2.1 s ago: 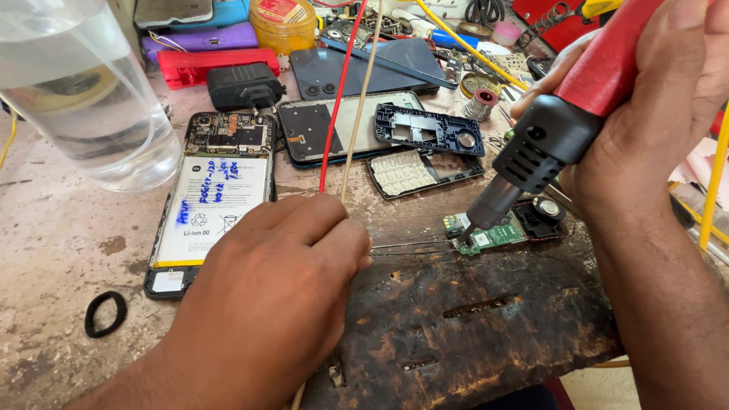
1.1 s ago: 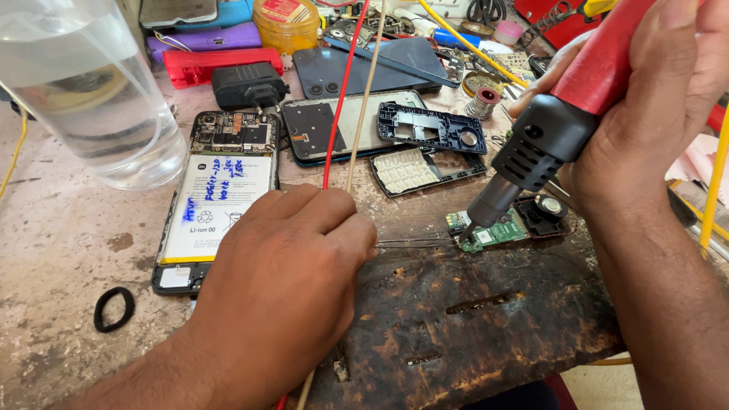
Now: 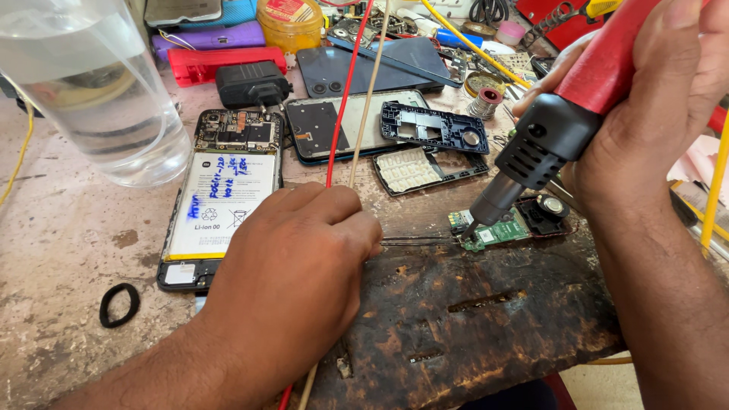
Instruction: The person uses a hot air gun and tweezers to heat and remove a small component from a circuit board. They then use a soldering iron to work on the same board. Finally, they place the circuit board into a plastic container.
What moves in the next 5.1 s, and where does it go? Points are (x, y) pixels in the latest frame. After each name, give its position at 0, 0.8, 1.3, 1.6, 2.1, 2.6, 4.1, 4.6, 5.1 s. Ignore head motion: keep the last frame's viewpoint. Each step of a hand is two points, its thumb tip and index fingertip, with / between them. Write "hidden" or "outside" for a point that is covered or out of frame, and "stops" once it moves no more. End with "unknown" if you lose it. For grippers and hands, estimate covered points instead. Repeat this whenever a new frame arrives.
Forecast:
red and black hot air gun: (576, 98) (577, 95) (578, 95) (585, 92) (614, 84) outside outside stops
metal tweezers: (399, 241) (401, 239) (401, 238) (400, 236) (400, 228) (391, 212) (397, 200) (422, 180) (447, 184)
left hand: (350, 256)/(359, 254) (347, 255)/(356, 252) (348, 255)/(360, 250) (345, 254)/(359, 249) (347, 245)/(352, 237) (339, 236)/(331, 231) (341, 217)/(338, 205) (357, 205)/(354, 194) (381, 209)/(378, 203)
right hand: (672, 50)/(625, 43) (669, 53)/(626, 36) (672, 45)/(624, 42) (687, 59)/(619, 61) (692, 60)/(615, 72) outside outside/(665, 80) outside (634, 242)/(728, 189)

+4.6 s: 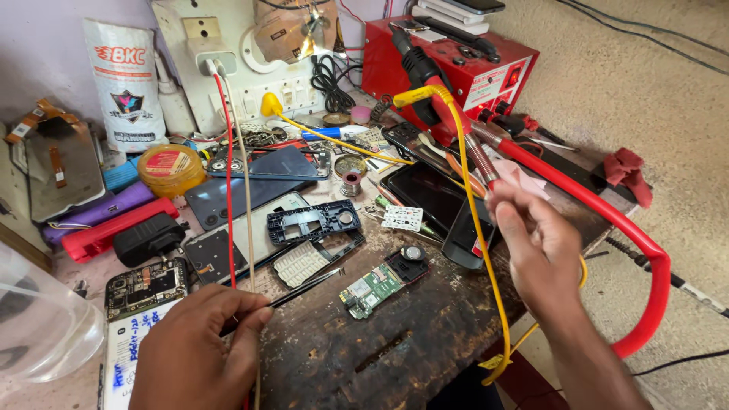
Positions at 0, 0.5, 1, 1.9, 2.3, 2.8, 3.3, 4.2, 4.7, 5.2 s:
metal tweezers: (287, 297) (303, 299) (292, 295) (438, 266) (448, 264) (419, 272) stops
green phone circuit board: (384, 280) (384, 280) (384, 280) (391, 277) (404, 270) (348, 283) (314, 287) (300, 295) (305, 302) (304, 306)
yellow soldering iron: (409, 98) (409, 98) (409, 98) (409, 98) (409, 98) (409, 98) (397, 93) (400, 127) (479, 178) (487, 296)
left hand: (263, 319)/(259, 310) (283, 314)/(281, 309) (277, 308)/(273, 300) (400, 301)/(377, 280) (410, 300)/(374, 278) (348, 259)/(337, 260) (301, 276)/(310, 268) (298, 321)/(275, 261) (301, 329)/(283, 265) (291, 326)/(288, 288)
right hand: (496, 208)/(495, 187) (464, 265)/(502, 209) (462, 288)/(490, 243) (432, 270)/(430, 264) (451, 282)/(460, 260) (409, 246)/(416, 224) (374, 88)/(389, 83) (382, 125)/(387, 125) (472, 169)/(462, 169) (495, 292)/(496, 276)

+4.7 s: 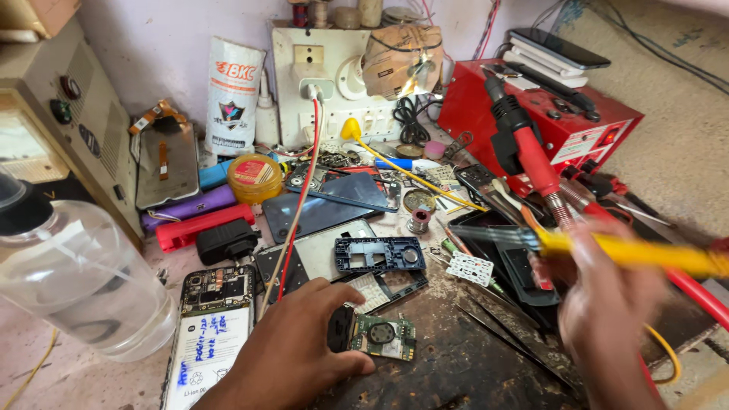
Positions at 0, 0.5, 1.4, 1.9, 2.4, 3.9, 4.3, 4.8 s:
green phone circuit board: (372, 335) (369, 337) (369, 334) (370, 335) (379, 349) (373, 349) (374, 346) (371, 337)
yellow soldering iron: (581, 245) (559, 373) (542, 379) (551, 354) (461, 189) (485, 174) (493, 209) (484, 223)
left hand: (373, 369)/(363, 296) (362, 361)/(363, 320) (359, 359)/(364, 318) (360, 364)/(364, 323) (372, 378)/(377, 329) (368, 376)/(368, 331) (366, 372)/(367, 332) (366, 363)/(361, 321)
right hand: (585, 240)/(572, 237) (586, 381)/(589, 362) (575, 395)/(577, 366) (579, 362)/(582, 346) (455, 225)/(447, 205) (477, 170)/(481, 172) (500, 197)/(500, 194) (486, 217)/(487, 213)

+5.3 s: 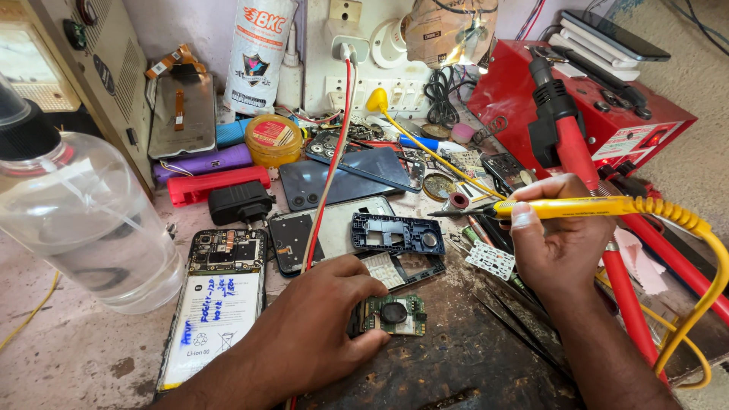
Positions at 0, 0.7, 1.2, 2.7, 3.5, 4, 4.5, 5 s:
yellow soldering iron: (524, 208) (523, 207) (523, 206) (557, 356) (556, 358) (557, 365) (558, 359) (558, 366)
right hand: (522, 203)/(522, 200) (521, 202)/(521, 200) (521, 202)/(521, 196) (581, 368)/(589, 349) (581, 370)/(589, 352) (580, 370)/(586, 350) (584, 372)/(591, 355) (581, 376)/(587, 349)

